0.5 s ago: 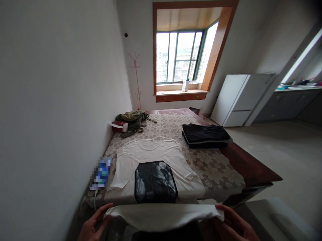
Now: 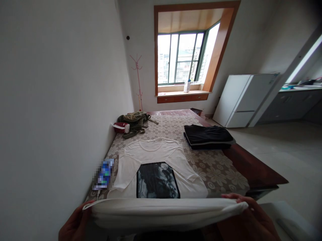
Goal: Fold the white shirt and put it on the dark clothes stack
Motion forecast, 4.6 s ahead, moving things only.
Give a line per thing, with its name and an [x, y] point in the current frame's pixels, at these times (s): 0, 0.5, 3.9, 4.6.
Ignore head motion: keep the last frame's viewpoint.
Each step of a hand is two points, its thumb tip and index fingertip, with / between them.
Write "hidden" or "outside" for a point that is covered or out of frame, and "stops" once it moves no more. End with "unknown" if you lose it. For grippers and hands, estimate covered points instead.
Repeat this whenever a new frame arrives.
white T-shirt with dark print: [158, 187] [158, 188] [158, 188] [156, 170]
right hand: [242, 207]/[235, 203] [225, 201]/[214, 189] [249, 198]/[250, 200] [181, 133]/[180, 133]

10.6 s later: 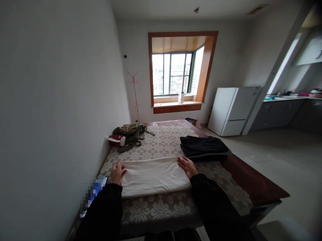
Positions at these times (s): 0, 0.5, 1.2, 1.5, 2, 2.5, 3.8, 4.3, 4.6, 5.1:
left hand: [122, 161]/[121, 160] [141, 180]/[138, 170] [149, 174]/[148, 165] [151, 174]/[151, 164] [144, 175]/[142, 166] [135, 177]/[132, 168] [136, 178]/[133, 165] [136, 176]/[134, 163] [136, 178]/[134, 165] [107, 185]/[104, 177]
right hand: [179, 157]/[181, 157] [172, 175]/[172, 164] [156, 172]/[155, 163] [154, 173]/[152, 164] [161, 171]/[162, 162] [172, 171]/[172, 162] [174, 175]/[171, 161] [173, 173]/[171, 160] [174, 175]/[171, 161] [174, 175]/[172, 163]

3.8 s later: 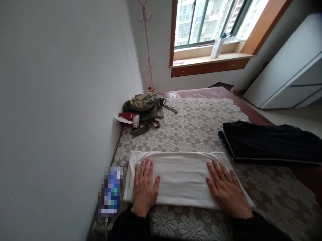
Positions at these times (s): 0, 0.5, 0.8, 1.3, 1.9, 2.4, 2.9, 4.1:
left hand: [157, 178]/[153, 161] [158, 176]/[153, 159] [158, 179]/[153, 162] [122, 191]/[117, 177] [118, 189]/[108, 178] [119, 187]/[107, 180] [117, 188]/[105, 179] [140, 212]/[141, 199]
right hand: [210, 180]/[209, 163] [210, 179]/[209, 161] [210, 180]/[210, 164] [210, 181]/[212, 167] [211, 181]/[215, 167] [211, 184]/[209, 168] [211, 184]/[208, 169] [239, 223]/[237, 199]

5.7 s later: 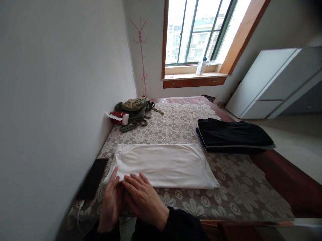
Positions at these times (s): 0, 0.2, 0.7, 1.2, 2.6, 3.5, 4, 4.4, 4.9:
white T-shirt with dark print: [161, 166] [156, 167] [153, 169] [172, 171] [171, 169] [174, 170] stops
left hand: [119, 176]/[119, 168] [110, 179]/[113, 169] [100, 180]/[106, 166] outside/[210, 208] [173, 231]/[177, 230] [174, 225]/[172, 228] [175, 224]/[173, 229] [173, 221]/[172, 228] [173, 221]/[171, 228]
right hand: [127, 201]/[122, 185] [148, 187]/[145, 167] [175, 165]/[171, 157] [189, 167]/[184, 157] [187, 173]/[183, 156] [193, 178]/[186, 157] [196, 176]/[189, 158] [197, 176]/[191, 159] [199, 176]/[192, 158]

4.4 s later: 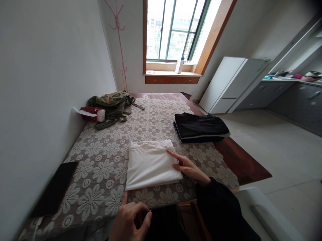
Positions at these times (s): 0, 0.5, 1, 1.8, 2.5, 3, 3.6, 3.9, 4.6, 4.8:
left hand: [150, 213]/[149, 219] [149, 213]/[147, 220] [148, 212]/[146, 220] [148, 207]/[148, 216] [150, 209]/[150, 219] [141, 176]/[144, 169] [147, 160]/[147, 145] stops

